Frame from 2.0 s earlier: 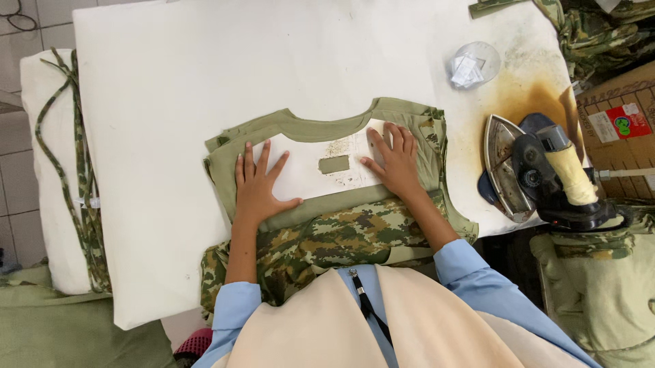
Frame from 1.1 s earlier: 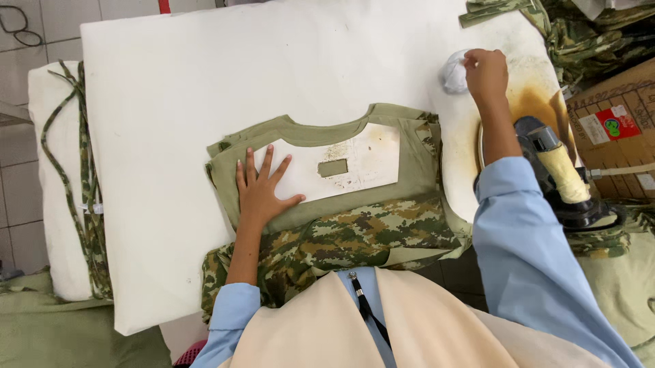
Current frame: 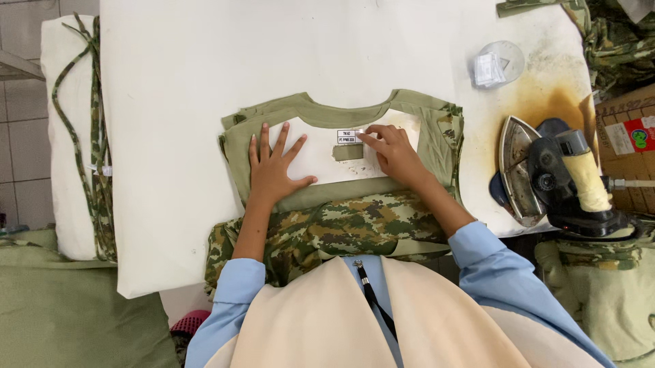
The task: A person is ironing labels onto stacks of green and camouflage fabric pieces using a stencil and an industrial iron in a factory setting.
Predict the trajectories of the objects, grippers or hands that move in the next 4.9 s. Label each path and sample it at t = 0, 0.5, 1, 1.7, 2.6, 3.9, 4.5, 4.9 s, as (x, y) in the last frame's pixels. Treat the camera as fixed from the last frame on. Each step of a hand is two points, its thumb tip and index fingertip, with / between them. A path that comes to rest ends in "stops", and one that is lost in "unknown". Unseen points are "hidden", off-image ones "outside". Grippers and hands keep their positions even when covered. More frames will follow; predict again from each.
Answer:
industrial steam iron: (558, 176) (558, 176) (558, 176) (558, 176) (558, 176) (553, 180) (405, 154) (377, 156)
small white printed label: (350, 136) (345, 153) stops
left hand: (318, 182)/(305, 137) (316, 181)/(304, 137) (317, 181)/(304, 136) (316, 181)/(304, 137) (316, 181)/(304, 137) (315, 180)/(305, 136) (317, 182)/(304, 137) (300, 162)/(298, 136)
right hand: (379, 146)/(360, 138) (352, 171)/(342, 158) (350, 173)/(345, 158) (351, 174)/(346, 156) (349, 174)/(347, 157) (559, 147)/(574, 155) (396, 160)/(417, 131) (359, 166)/(366, 135)

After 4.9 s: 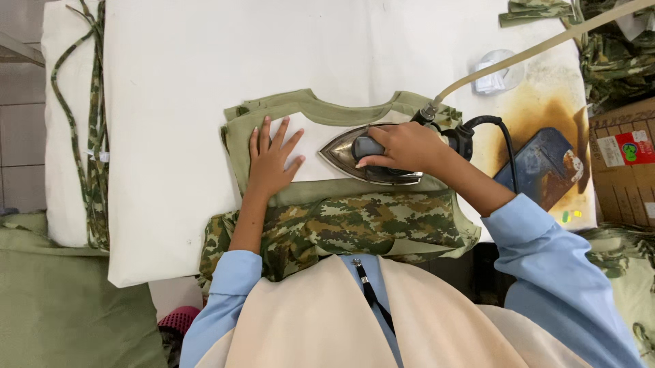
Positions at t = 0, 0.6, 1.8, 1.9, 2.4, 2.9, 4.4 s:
white cardboard stencil: (318, 150) (326, 155) (171, 193) stops
industrial steam iron: (381, 154) (441, 160) (553, 183) stops
green and camouflage fabric piece: hidden hidden (343, 228) (343, 228) (363, 221) (352, 196) (345, 162)
left hand: (303, 157)/(302, 132) (293, 150)/(289, 127) (129, 256)/(97, 258) (159, 228)/(141, 214) (330, 229)/(346, 219) (224, 194)/(236, 201) (317, 150)/(319, 138)
right hand: (363, 163)/(371, 133) (430, 147)/(451, 130) (391, 245)/(393, 229) (392, 243)/(396, 230) (434, 192)/(431, 194) (471, 166)/(461, 158) (368, 155)/(385, 128)

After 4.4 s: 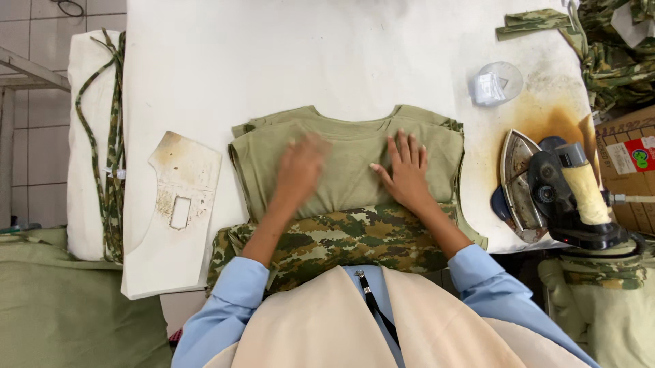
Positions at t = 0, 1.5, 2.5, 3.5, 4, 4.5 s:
white cardboard stencil: (181, 206) (224, 152) (341, 164) stops
left hand: (322, 160)/(324, 150) (215, 158)/(200, 126) (321, 199)/(307, 145) (322, 198)/(305, 143) (325, 195)/(318, 150) (324, 186)/(319, 147)
right hand: (372, 164)/(389, 138) (455, 146)/(475, 112) (380, 162)/(393, 132) (382, 161)/(398, 133) (381, 160)/(399, 137) (484, 88)/(498, 87)

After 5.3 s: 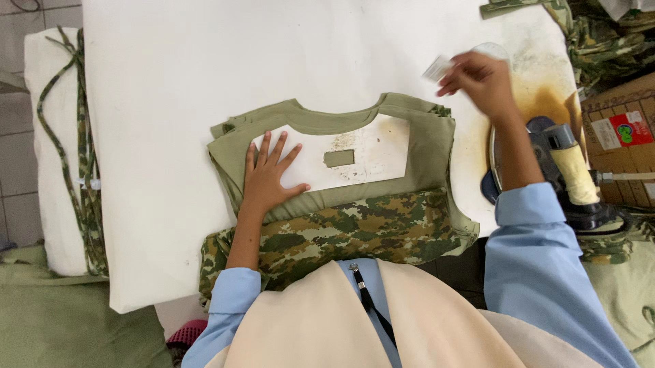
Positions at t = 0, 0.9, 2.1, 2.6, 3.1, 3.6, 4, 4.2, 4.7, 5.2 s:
white cardboard stencil: (327, 156) (327, 156) (327, 156) (327, 156) (327, 156) (327, 156) (327, 156) (324, 161) (190, 198) (164, 217)
industrial steam iron: (558, 176) (558, 176) (558, 176) (558, 176) (534, 171) (358, 159) (362, 157) (441, 162) (543, 167) (546, 170)
small white printed label: (437, 70) (337, 155) stops
left hand: (309, 187)/(300, 145) (310, 190)/(300, 147) (309, 189)/(299, 147) (310, 190)/(300, 148) (307, 186)/(298, 144) (299, 179)/(289, 140) (275, 156)/(248, 135) (273, 152)/(256, 138) (72, 245)/(68, 248) (289, 215)/(287, 200)
right hand: (450, 70)/(450, 66) (349, 176)/(336, 166) (338, 183)/(336, 162) (435, 150)/(458, 128) (530, 153)/(551, 147) (345, 176)/(358, 146) (363, 168)/(378, 143) (445, 137)/(452, 129) (547, 136)/(572, 154) (383, 248)/(387, 237)

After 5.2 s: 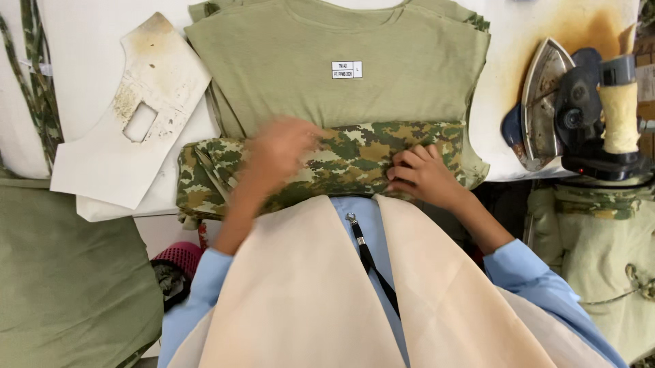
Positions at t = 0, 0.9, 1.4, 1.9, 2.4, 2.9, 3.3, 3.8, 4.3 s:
white cardboard stencil: (138, 121) (138, 121) (138, 121) (141, 128) (148, 13) (326, 82) stops
green and camouflage fabric piece: (343, 158) (345, 83) (331, 79) (331, 81) (340, 96) stops
left hand: (286, 135)/(284, 117) (209, 46)/(211, 42) (284, 66)/(267, 24) (140, 147)/(105, 134) (153, 53)/outside (313, 108)/(311, 56) (299, 130)/(279, 59) stops
right hand: (386, 185)/(392, 173) (468, 43)/(466, 42) (357, 70)/(382, 24) (434, 88)/(435, 54) (462, 40)/(490, 9) (367, 88)/(395, 45) (369, 85)/(395, 43) stops

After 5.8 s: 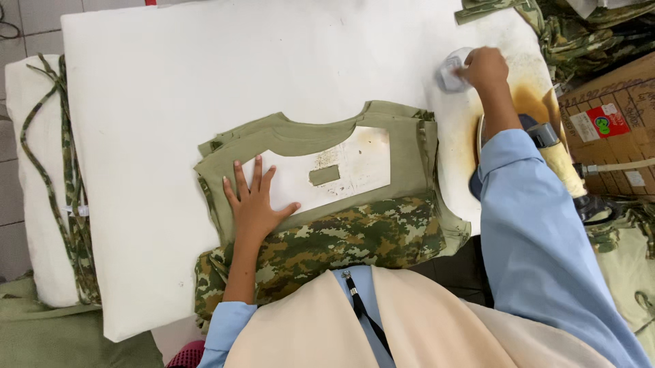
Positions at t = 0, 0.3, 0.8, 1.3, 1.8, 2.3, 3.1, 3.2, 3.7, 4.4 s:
industrial steam iron: (548, 158) (548, 158) (548, 158) (548, 158) (548, 158) (548, 158) (548, 158) (548, 158) (548, 158) (531, 169)
small white printed label: hidden hidden (465, 68) (417, 102) (319, 167) (324, 177) stops
right hand: (452, 70)/(465, 66) (462, 68)/(462, 71) (480, 64)/(474, 66) (405, 103)/(404, 103) (332, 175)/(323, 166) (325, 197)/(321, 181) (322, 198)/(319, 178) (322, 198)/(319, 177) (324, 197)/(322, 177) (545, 140)/(550, 143)

